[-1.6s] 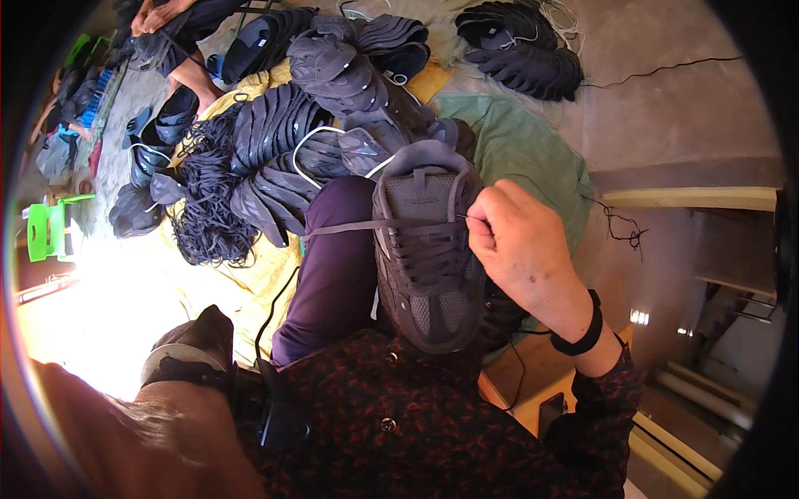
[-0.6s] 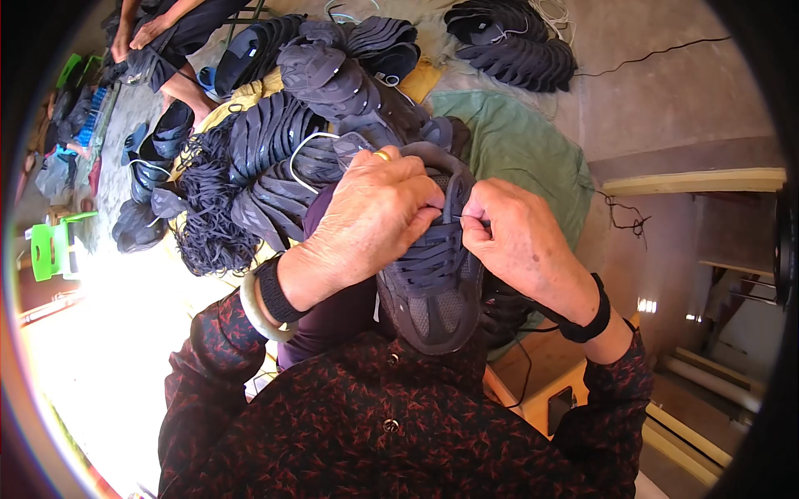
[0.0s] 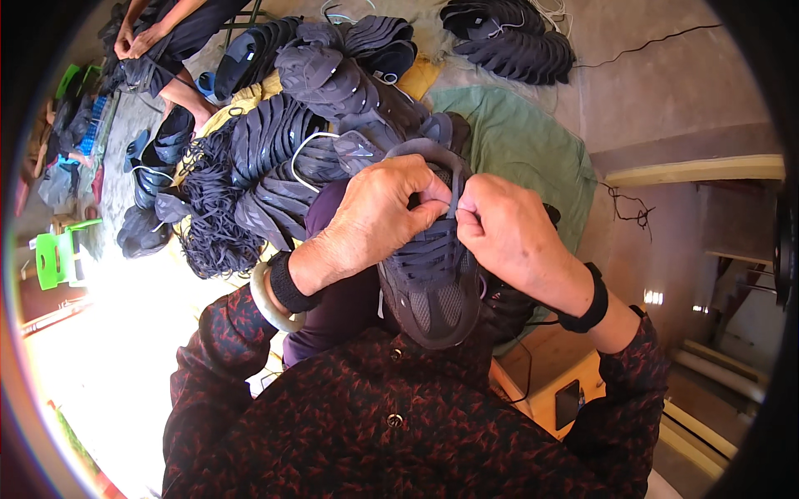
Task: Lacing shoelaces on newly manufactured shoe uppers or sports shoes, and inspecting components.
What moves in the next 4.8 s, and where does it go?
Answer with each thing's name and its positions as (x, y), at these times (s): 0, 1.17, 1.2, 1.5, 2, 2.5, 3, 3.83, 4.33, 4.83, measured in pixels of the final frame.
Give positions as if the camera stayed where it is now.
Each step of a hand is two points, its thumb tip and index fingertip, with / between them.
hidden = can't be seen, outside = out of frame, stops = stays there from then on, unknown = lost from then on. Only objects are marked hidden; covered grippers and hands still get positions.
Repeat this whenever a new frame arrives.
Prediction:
dark gray shoe upper: (428, 256) (429, 248) (429, 247) (425, 248) (425, 247) (421, 249) (415, 251) (413, 252) (412, 253) (419, 245)
dark gray shoelace: (429, 243) (411, 229) (408, 229) (392, 226) (399, 224) (397, 224) (406, 234) (410, 240) (409, 237) (424, 222)
left hand: (435, 210)/(435, 201) (329, 191)/(334, 187) (301, 186)/(305, 182) (202, 217)/(201, 214) (203, 225)/(212, 226) (268, 163)/(280, 157) (370, 216)/(377, 214) (380, 222)/(377, 222) (384, 206)/(375, 211) (349, 176)/(366, 160)
right hand: (466, 211)/(476, 211) (469, 184)/(459, 176) (469, 185)/(459, 177) (456, 184)/(446, 178) (460, 199)/(452, 181) (438, 191)/(436, 184) (412, 212)/(423, 205) (411, 215)/(408, 204) (419, 204)/(417, 198) (497, 152)/(498, 145)

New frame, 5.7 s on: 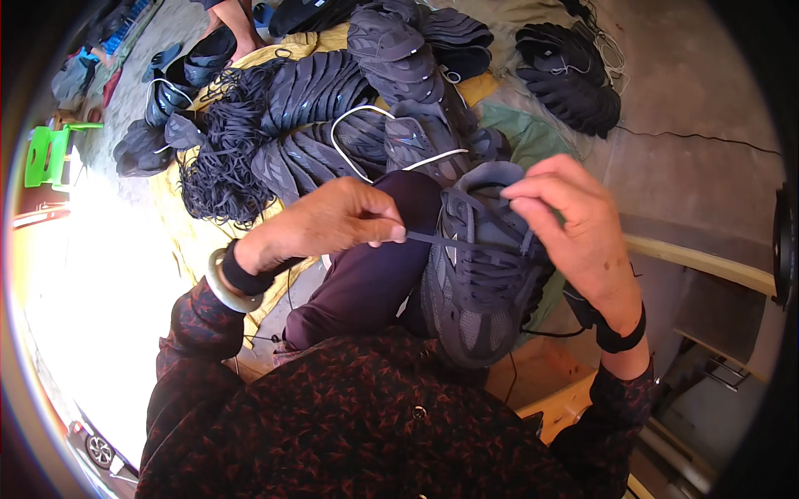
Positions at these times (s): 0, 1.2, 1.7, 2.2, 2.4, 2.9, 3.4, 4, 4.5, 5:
dark gray shoelace: (477, 247) (473, 250) (479, 261) (470, 256) (469, 255) (469, 256) (472, 254) (502, 242) (505, 243) (496, 254)
left hand: (405, 234)/(401, 233) (349, 250)/(338, 243) (459, 250)/(465, 231) (444, 236)/(442, 235) (446, 237)/(445, 237) (444, 235)/(440, 235) (455, 242)/(446, 236) (433, 232)/(427, 229) (439, 224)/(425, 225) (493, 215)/(502, 207)
right hand: (524, 202)/(520, 192) (552, 224)/(552, 220) (483, 239)/(488, 235) stops

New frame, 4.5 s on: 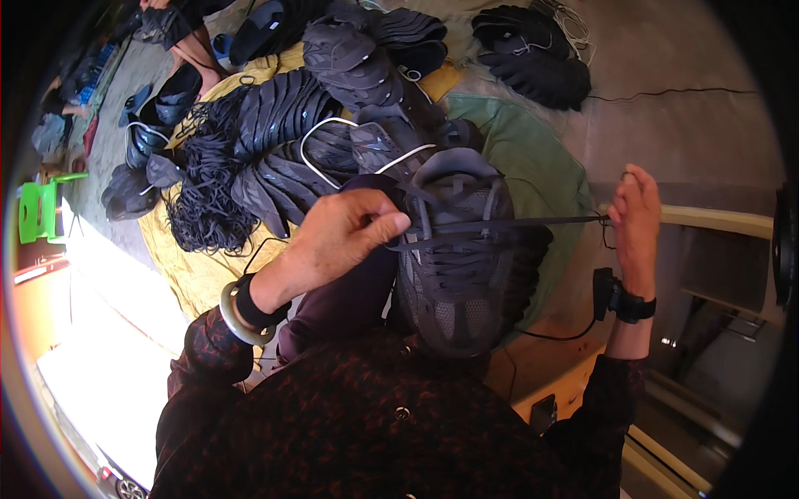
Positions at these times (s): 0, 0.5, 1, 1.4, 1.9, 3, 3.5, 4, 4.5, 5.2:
dark gray shoe upper: (456, 253) (460, 260) (458, 260) (455, 261) (451, 255) (442, 252) (377, 174) (425, 235) (455, 273) (619, 315)
dark gray shoelace: (474, 230) (464, 242) (464, 245) (461, 244) (443, 236) (434, 235) (352, 141) (407, 210) (435, 249) (602, 332)
second dark gray shoe upper: hidden hidden hidden hidden hidden hidden (444, 273) (422, 331) (441, 356) (623, 329)
left hand: (401, 221)/(390, 224) (453, 203)/(460, 193) (470, 214)/(475, 201) (476, 215)/(479, 207) (411, 158)/(407, 153) (435, 175)/(428, 172) (360, 155)/(377, 133) (388, 151)/(398, 143) (437, 173)/(442, 155) (473, 256)/(479, 173)
right hand: (629, 181)/(625, 168) (516, 211)/(512, 203) (513, 224)/(517, 222) (500, 222)/(508, 215) (496, 227)/(494, 198) (508, 191)/(480, 194) (503, 206)/(483, 207) (483, 202)/(466, 198) (538, 209)/(491, 201) (637, 331)/(642, 280)

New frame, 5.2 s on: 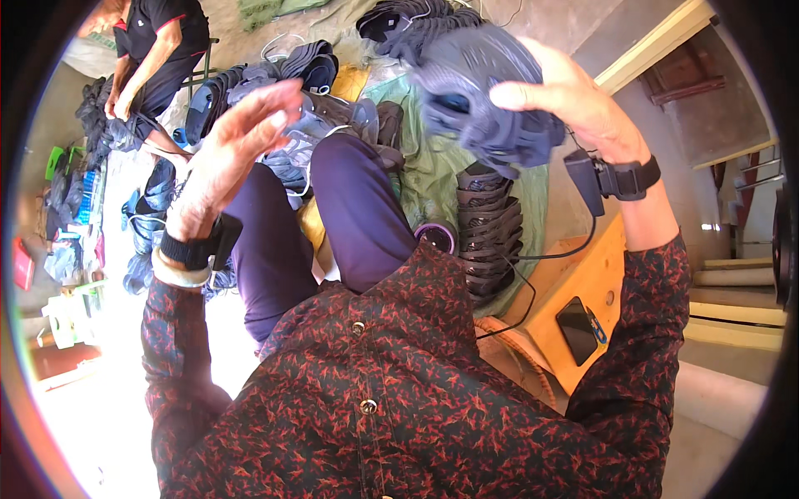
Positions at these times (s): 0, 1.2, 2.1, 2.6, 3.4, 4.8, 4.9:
dark gray shoe upper: (481, 100) (537, 198) (480, 179) (444, 172) (429, 177) (429, 186) (429, 186)
dark gray shoelace: (481, 127) (527, 217) hidden hidden hidden hidden hidden
second dark gray shoe upper: (502, 110) (546, 194) (488, 163) (444, 155) (426, 165) (425, 174) (425, 174)
left hand: (280, 118)/(292, 87) (216, 210)/(222, 204) (217, 229)/(225, 221) (217, 229)/(227, 219) stops
right hand: (502, 92)/(477, 59) (543, 210)/(554, 183) (475, 209)/(476, 183) (452, 190)/(449, 188) (440, 195)/(439, 197) (432, 213)/(431, 212) (432, 213)/(432, 212)

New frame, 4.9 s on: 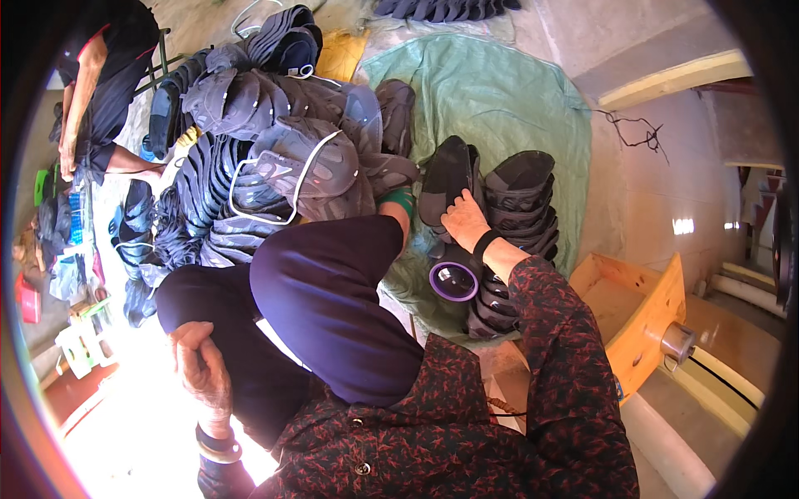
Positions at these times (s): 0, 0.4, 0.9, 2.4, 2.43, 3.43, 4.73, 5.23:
left hand: (197, 338)/(205, 329) (196, 336)/(203, 327) (193, 332)/(201, 322) (183, 329)/(190, 319) (182, 330)/(189, 319) stops
right hand: (453, 225)/(451, 223) (452, 222)/(449, 216) (496, 273)/(497, 260) (544, 283)/(541, 290) (544, 284)/(540, 292) (528, 302)/(522, 306) (525, 279)/(533, 248) (526, 279)/(532, 247)

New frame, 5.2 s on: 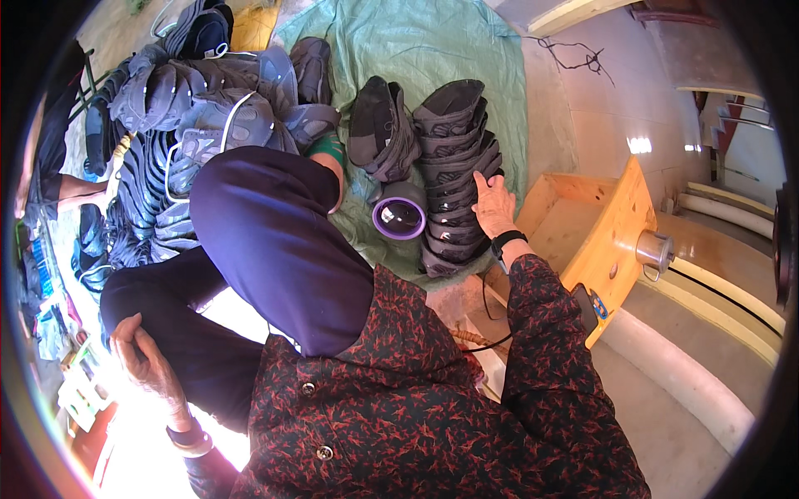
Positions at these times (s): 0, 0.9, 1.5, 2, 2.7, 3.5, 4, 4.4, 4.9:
left hand: (135, 330)/(136, 317) (137, 334)/(137, 320) (136, 334)/(138, 321) (138, 336)/(139, 321) (146, 330)/(145, 321) (147, 325)/(145, 321) (172, 300)/(164, 277) (213, 237)/(209, 218) (255, 243)/(260, 229)
right hand: (477, 208)/(477, 174) (461, 173)/(461, 158) (458, 160)/(462, 130) (460, 151)/(456, 122) (378, 161)/(377, 144) (390, 174)/(377, 172) (335, 116)/(335, 117) (328, 101)/(333, 100) (281, 84)/(287, 75)

